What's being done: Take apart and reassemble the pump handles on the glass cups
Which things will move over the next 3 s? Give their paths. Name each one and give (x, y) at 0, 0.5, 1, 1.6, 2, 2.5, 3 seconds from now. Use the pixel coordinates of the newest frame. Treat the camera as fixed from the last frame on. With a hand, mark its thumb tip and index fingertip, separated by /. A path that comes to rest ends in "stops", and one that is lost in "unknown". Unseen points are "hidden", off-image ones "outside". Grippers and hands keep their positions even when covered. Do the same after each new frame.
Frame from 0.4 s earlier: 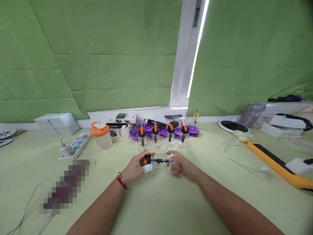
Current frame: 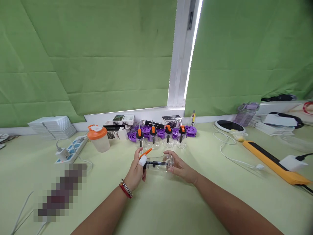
left hand: (145, 155)/(144, 149) (146, 155)/(146, 164) (146, 154)/(145, 166) (146, 155)/(144, 167) (146, 157)/(145, 166) (143, 156)/(143, 164) (143, 155)/(142, 164)
right hand: (169, 170)/(165, 154) (173, 171)/(163, 163) (169, 168)/(163, 171) (169, 170)/(163, 168) (171, 159)/(165, 156) (170, 163)/(164, 158) (169, 164)/(163, 154)

